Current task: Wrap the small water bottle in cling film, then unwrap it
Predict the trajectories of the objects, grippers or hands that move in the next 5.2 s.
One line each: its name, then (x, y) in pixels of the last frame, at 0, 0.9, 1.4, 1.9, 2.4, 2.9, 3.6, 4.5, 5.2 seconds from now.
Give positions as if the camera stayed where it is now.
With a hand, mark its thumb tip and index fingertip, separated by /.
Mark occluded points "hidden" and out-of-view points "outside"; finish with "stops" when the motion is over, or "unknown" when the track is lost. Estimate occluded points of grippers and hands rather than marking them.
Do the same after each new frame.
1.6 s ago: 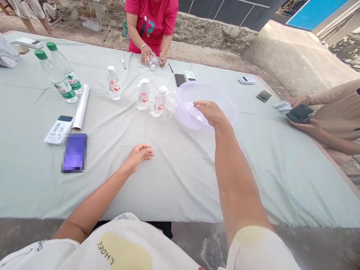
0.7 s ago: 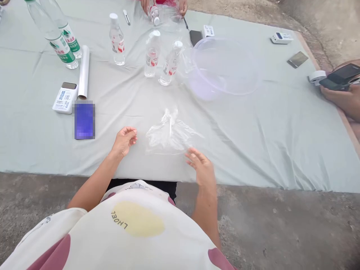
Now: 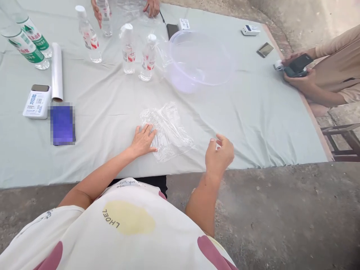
small red-label water bottle: (89, 36) (89, 36) (89, 36) (95, 58) (103, 90) (127, 136) (127, 139) (131, 140) (126, 137)
clear cling film sheet: (167, 132) (156, 139) (157, 135) (155, 137) (155, 137) (155, 137) (155, 135) (151, 141) (151, 141)
left hand: (156, 151)/(158, 132) (129, 153)/(137, 128) (125, 131)/(128, 119) unknown
right hand: (206, 139)/(208, 134) (170, 134)/(174, 119) (132, 150)/(130, 130) (131, 148)/(130, 131) (128, 151)/(131, 123) (127, 148)/(131, 124) (147, 137)/(147, 126) (147, 153)/(142, 148) (130, 148)/(132, 139)

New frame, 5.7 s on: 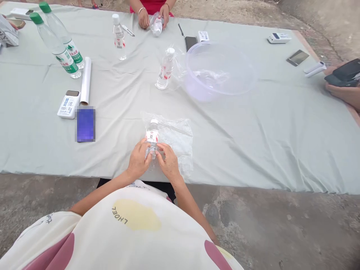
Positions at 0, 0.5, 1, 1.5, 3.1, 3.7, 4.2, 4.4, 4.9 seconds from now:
small red-label water bottle: (152, 138) (165, 139) (174, 143) (188, 151) (152, 80) (146, 63) stops
clear cling film sheet: (168, 144) (178, 143) (181, 146) (190, 154) (150, 82) (146, 60) stops
clear cling film sheet: (213, 76) (213, 76) (213, 76) (213, 76) (213, 76) (213, 76) (213, 76) (212, 74) (211, 64)
left hand: (150, 151)/(152, 147) (174, 158)/(176, 149) (193, 176)/(195, 163) (181, 161)/(178, 156) (137, 113)/(139, 109) (140, 114)/(142, 110) (142, 114)/(144, 110) (142, 114)/(144, 110) (143, 115)/(148, 114)
right hand: (157, 152)/(155, 145) (165, 139)/(160, 136) (177, 133)/(182, 129) (194, 136)/(195, 134) (153, 47)/(146, 48) (164, 3)/(163, 9) (215, 69)/(217, 68) unknown

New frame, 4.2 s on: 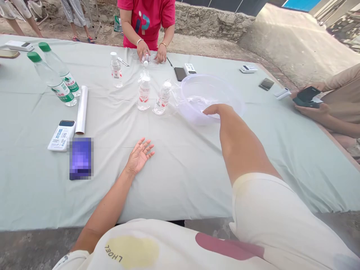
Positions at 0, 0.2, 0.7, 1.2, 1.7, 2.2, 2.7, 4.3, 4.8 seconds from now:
small red-label water bottle: (145, 58) (145, 58) (145, 58) (145, 58) (145, 58) (145, 58) (145, 58) (127, 71) (137, 132)
clear cling film sheet: (198, 103) (200, 102) (206, 98) (165, 148) (157, 156) (158, 163) stops
left hand: (144, 144)/(145, 139) (143, 144)/(144, 139) (145, 145)/(150, 143) (160, 163)/(160, 157) (150, 162)/(153, 159) (132, 162)/(135, 164) (130, 173)/(122, 158) (134, 73)/(130, 76) (136, 128)/(138, 133)

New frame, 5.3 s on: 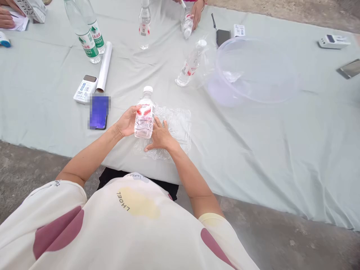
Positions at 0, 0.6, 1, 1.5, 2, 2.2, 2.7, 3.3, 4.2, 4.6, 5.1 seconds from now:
small red-label water bottle: (145, 115) (146, 128) (147, 127) (148, 132) (140, 136) (140, 136) (142, 134) (136, 133) (134, 129) (142, 122) (137, 123)
clear cling film sheet: (168, 132) (168, 132) (168, 132) (170, 143) (166, 137) (165, 137) (164, 134) (163, 133) (162, 133) (159, 131) (160, 129)
left hand: (142, 105)/(149, 111) (151, 122)/(151, 125) (153, 123)/(151, 126) (154, 129)/(154, 130) (151, 133)/(140, 136) (150, 132)/(138, 136) (149, 128)/(138, 130) (125, 143)/(128, 132) (123, 147)/(123, 151) (121, 143)/(119, 148) (132, 145)/(131, 149)
right hand: (144, 151)/(142, 124) (155, 141)/(154, 122) (158, 159)/(158, 157) (157, 113)/(154, 110) (152, 110)/(150, 110) (150, 107)/(149, 108) (163, 95)/(162, 89) (130, 149)/(136, 125) (130, 141)/(139, 124) (143, 135)/(145, 124) (140, 142)/(138, 127)

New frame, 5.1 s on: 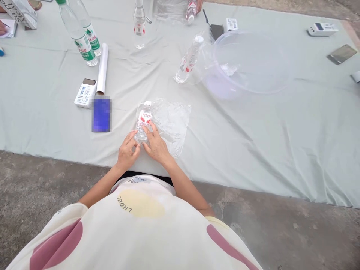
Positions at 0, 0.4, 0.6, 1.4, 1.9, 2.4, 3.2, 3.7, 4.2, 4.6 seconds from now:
small red-label water bottle: (143, 123) (153, 123) (159, 124) (186, 129) (196, 131) (201, 139) (164, 56) (171, 49) stops
clear cling film sheet: (164, 127) (168, 124) (171, 123) (186, 131) (195, 132) (199, 143) (165, 55) (172, 47) stops
clear cling film sheet: (229, 69) (229, 69) (229, 69) (229, 69) (229, 69) (229, 69) (229, 69) (229, 69) (221, 62) (168, 111)
left hand: (138, 145)/(137, 149) (155, 149)/(156, 147) (164, 155)/(166, 149) (183, 143)/(173, 134) (188, 150)/(189, 134) (192, 160)/(203, 140) (171, 123)/(176, 124) (173, 122)/(177, 123) (174, 122)/(179, 123) (163, 112)/(172, 115)
right hand: (145, 142)/(142, 127) (157, 127)/(151, 123) (153, 121)/(153, 114) (198, 130)/(201, 124) (206, 113)/(199, 111) (216, 111)/(210, 113) (158, 26)/(160, 34) unknown

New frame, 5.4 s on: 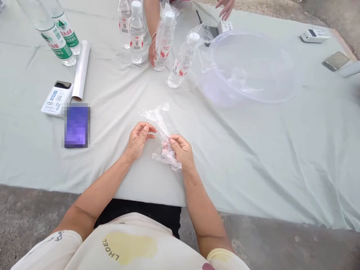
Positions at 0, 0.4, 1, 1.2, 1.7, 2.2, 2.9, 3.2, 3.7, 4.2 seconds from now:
clear cling film sheet: (164, 139) (161, 136) (166, 129) (166, 127) (163, 129) (155, 127) (164, 133) (165, 137) (166, 136) (164, 145)
left hand: (150, 125)/(151, 128) (158, 131)/(153, 136) (141, 124)/(137, 127) (132, 121)/(124, 112) (147, 148)/(145, 125) (140, 153)/(138, 124) (140, 158)/(144, 128) (142, 162)/(148, 132) stops
right hand: (170, 137)/(168, 137) (168, 139)/(168, 141) (199, 134)/(198, 134) (209, 134)/(212, 130) (165, 155)/(173, 130) (197, 143)/(205, 130) (206, 137)/(207, 136) (183, 142)/(178, 137) (206, 136)/(204, 130) (159, 150)/(159, 141)

